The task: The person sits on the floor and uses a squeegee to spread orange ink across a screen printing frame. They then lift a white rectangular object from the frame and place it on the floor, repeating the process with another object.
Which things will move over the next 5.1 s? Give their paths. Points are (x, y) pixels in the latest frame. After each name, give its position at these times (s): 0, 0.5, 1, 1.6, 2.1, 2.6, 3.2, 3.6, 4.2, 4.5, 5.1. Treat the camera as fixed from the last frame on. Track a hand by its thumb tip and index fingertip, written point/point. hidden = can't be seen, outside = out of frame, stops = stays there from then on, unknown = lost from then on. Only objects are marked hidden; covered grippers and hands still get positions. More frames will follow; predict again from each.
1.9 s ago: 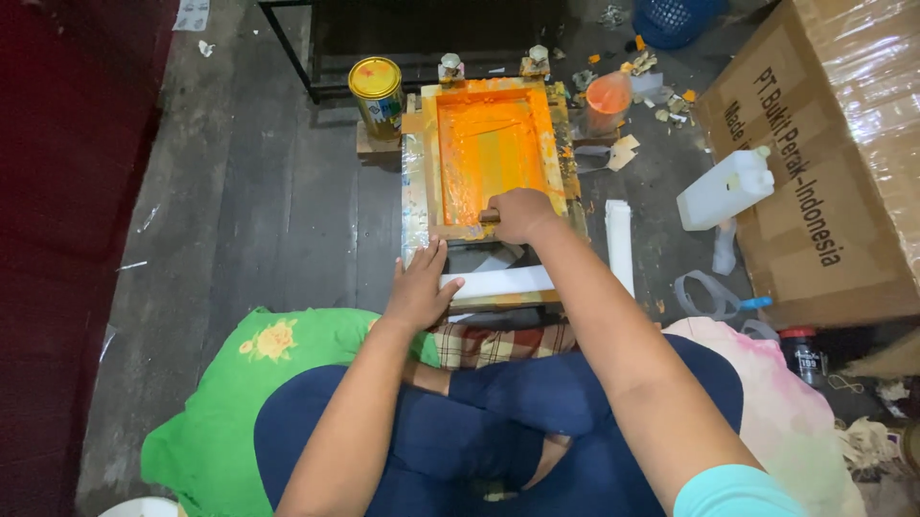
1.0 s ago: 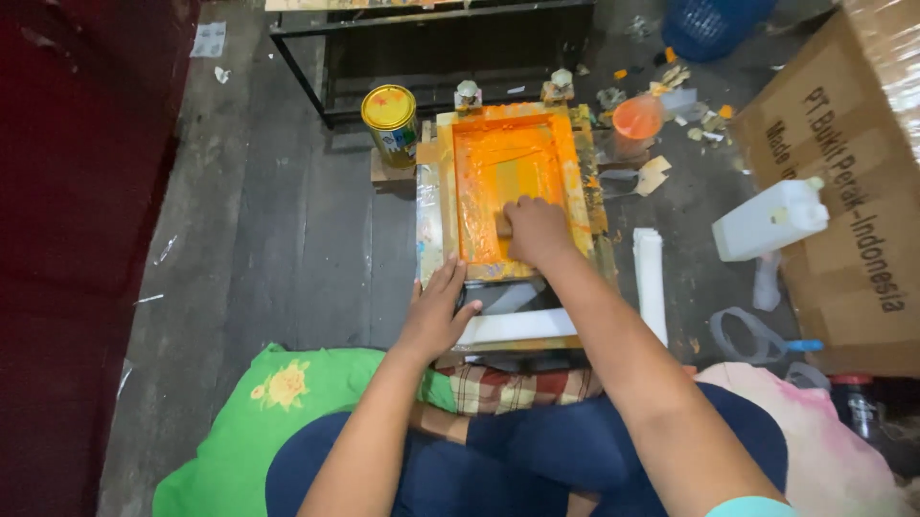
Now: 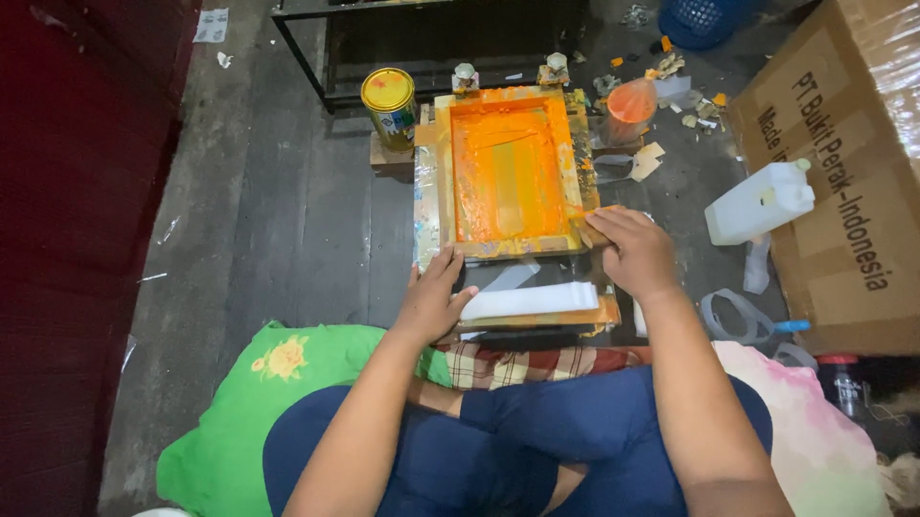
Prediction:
wooden squeegee: (594, 230) (582, 227) (579, 230) (595, 187) (602, 172) (600, 174) (582, 217) (578, 227) (588, 228) stops
orange-inked screen printing frame: (509, 172) (509, 172) (508, 171) (510, 153) (513, 145) (514, 146) (511, 170) stops
translucent white strip: hidden hidden hidden (516, 242) (512, 233) (513, 241) (511, 288) (509, 284) (518, 278) (515, 279) (543, 282)
left hand: (478, 286)/(460, 254) (486, 294)/(469, 255) (473, 284)/(465, 263) (504, 286)/(502, 278) (507, 269)/(511, 254) (496, 286)/(500, 270) (447, 293)/(457, 278) (449, 291)/(453, 275) (450, 282)/(454, 271) (453, 279)/(460, 261) (465, 285)/(470, 277)
right hand: (613, 242)/(590, 219) (572, 263)/(569, 223) (566, 252)/(564, 219) (568, 224)/(581, 194) (572, 210)/(587, 180) (570, 213)/(585, 183) (566, 246)/(572, 209) (564, 250)/(566, 219) (556, 301)/(546, 248) (587, 269)/(575, 263) (528, 286)/(516, 288)

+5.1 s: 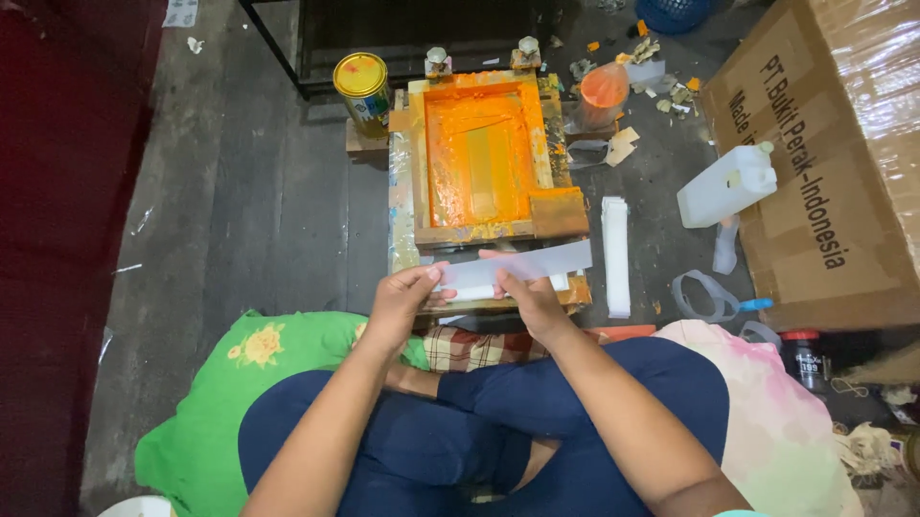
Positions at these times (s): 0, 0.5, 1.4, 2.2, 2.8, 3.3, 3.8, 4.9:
translucent white strip: (513, 266) (510, 255) (511, 262) (480, 257) (469, 255) (456, 259) (424, 280) (453, 269)
left hand: (437, 270)/(443, 263) (438, 258)/(443, 251) (441, 271)/(441, 263) (410, 257)/(412, 248) (400, 252)/(401, 245) (404, 252)/(416, 237) (457, 284)/(459, 253) (432, 267)/(432, 245)
right hand: (498, 271)/(487, 273) (496, 258)/(487, 237) (497, 261)/(486, 250) (527, 248)/(518, 234) (535, 249)/(523, 230) (526, 257)/(516, 241) (491, 290)/(479, 268) (521, 267)/(514, 248)

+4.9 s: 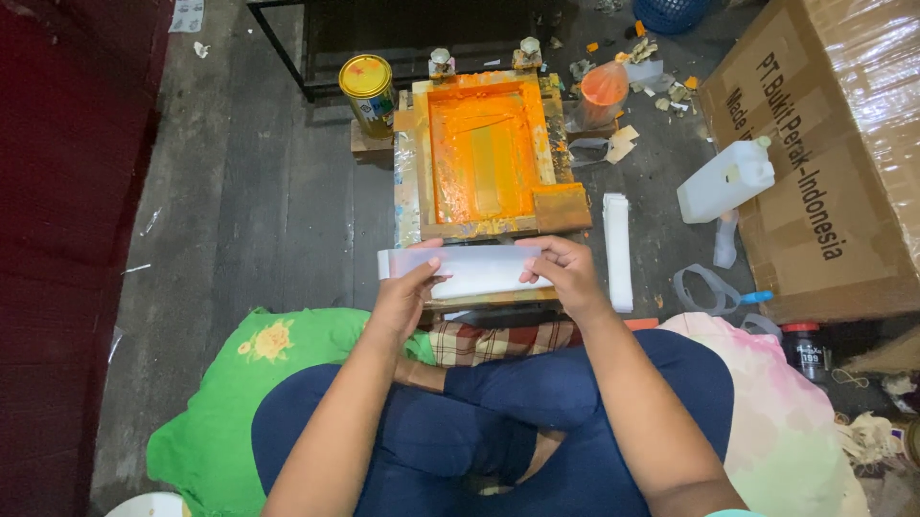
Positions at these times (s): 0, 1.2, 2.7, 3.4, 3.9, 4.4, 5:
translucent white strip: (460, 263) (488, 238) (487, 250) (510, 258) (512, 268) (492, 257) (468, 247)
left hand: (440, 261)/(439, 240) (417, 253)/(413, 247) (419, 256)/(410, 247) (437, 264)/(426, 256) (445, 267)/(435, 260) (421, 259)/(401, 261) (405, 250)/(380, 250)
right hand: (527, 260)/(519, 241) (559, 236)/(553, 232) (554, 241)/(535, 224) (461, 260)/(455, 268) (478, 265)/(467, 248) (519, 255)/(507, 239) (546, 240)/(522, 224)

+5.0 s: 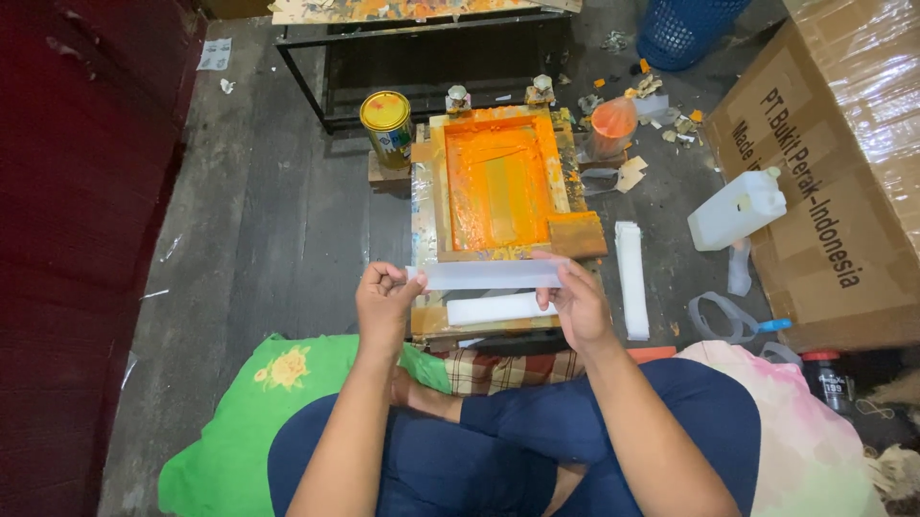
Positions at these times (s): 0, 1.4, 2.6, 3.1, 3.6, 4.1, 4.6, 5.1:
translucent white strip: (484, 274) (399, 236) (369, 257) (368, 256) (363, 254) (371, 254) stops
left hand: (422, 277)/(398, 277) (361, 296)/(359, 276) (367, 290)/(371, 294) (361, 293)/(365, 296) (350, 277)/(351, 279) (402, 273)/(396, 252) (465, 333)/(461, 287) (465, 329)/(465, 301)
right hand: (562, 267)/(538, 252) (437, 189)/(431, 167) (363, 219)/(362, 223) (363, 232)/(368, 217) (380, 252)/(361, 222) (515, 279)/(497, 250) (568, 321)/(563, 279) (563, 318)/(556, 293)

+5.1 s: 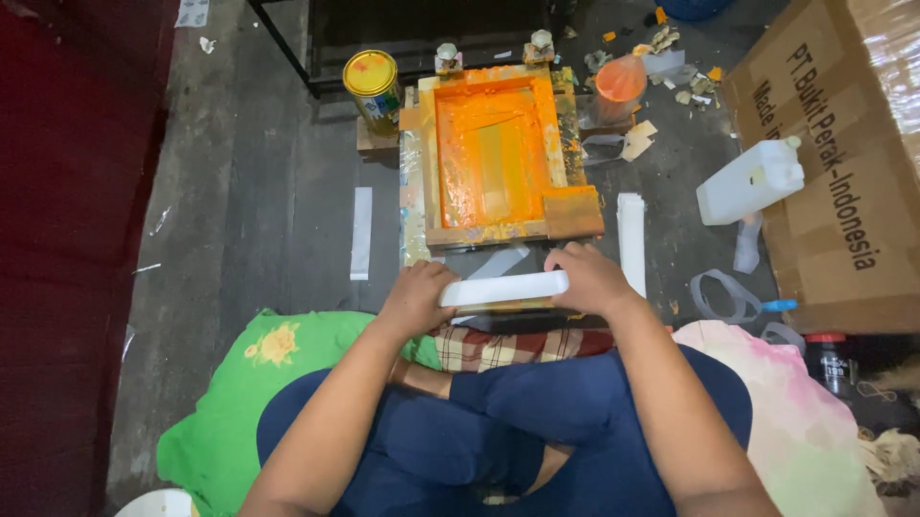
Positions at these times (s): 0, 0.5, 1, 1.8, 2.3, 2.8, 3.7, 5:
translucent white strip: hidden hidden hidden hidden (501, 283) (500, 271) (511, 252) (527, 272)
left hand: (454, 311)/(454, 283) (454, 307)/(456, 282) (455, 307)/(455, 280) (457, 301)/(457, 279) (461, 295)/(459, 275) (448, 284)/(447, 253) (443, 270)/(437, 257) (462, 279)/(461, 266)
right hand: (555, 301)/(549, 274) (554, 301)/(549, 276) (557, 299)/(550, 275) (559, 296)/(551, 273) (549, 298)/(545, 273) (551, 286)/(547, 257) (537, 266)/(529, 269) (511, 268)/(497, 256)

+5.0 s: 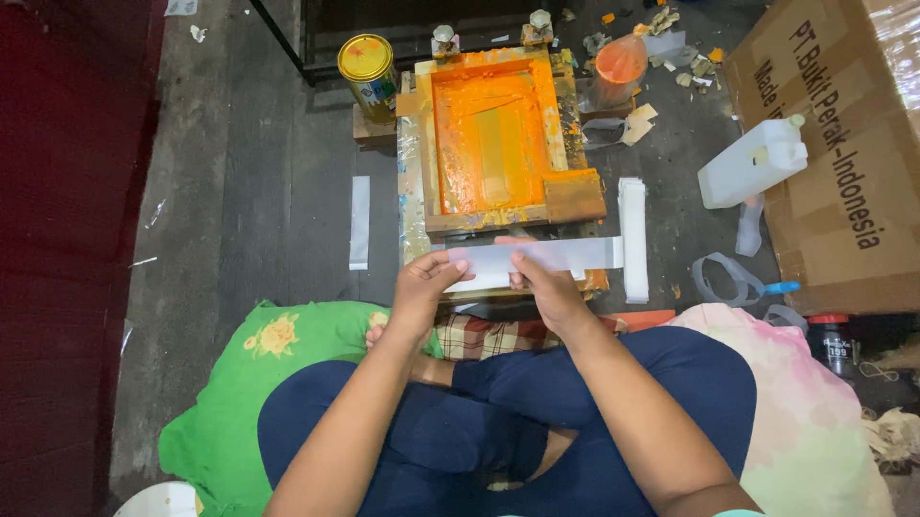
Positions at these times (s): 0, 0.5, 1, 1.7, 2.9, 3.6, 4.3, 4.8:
translucent white strip: (532, 257) (513, 246) (493, 242) (480, 240) (453, 275) (489, 259) (512, 240) (527, 245)
left hand: (466, 265)/(464, 253) (442, 254)/(440, 242) (424, 247)/(419, 238) (413, 242)/(410, 233) (480, 277)/(482, 254) (467, 268)/(465, 243) (436, 251)/(438, 239) (439, 251)/(435, 240)
right hand: (515, 254)/(500, 242) (534, 243)/(523, 227) (540, 239)/(532, 227) (541, 242)/(535, 228) (511, 274)/(507, 258) (548, 250)/(544, 238) (573, 240)/(578, 226) (575, 236)/(576, 226)

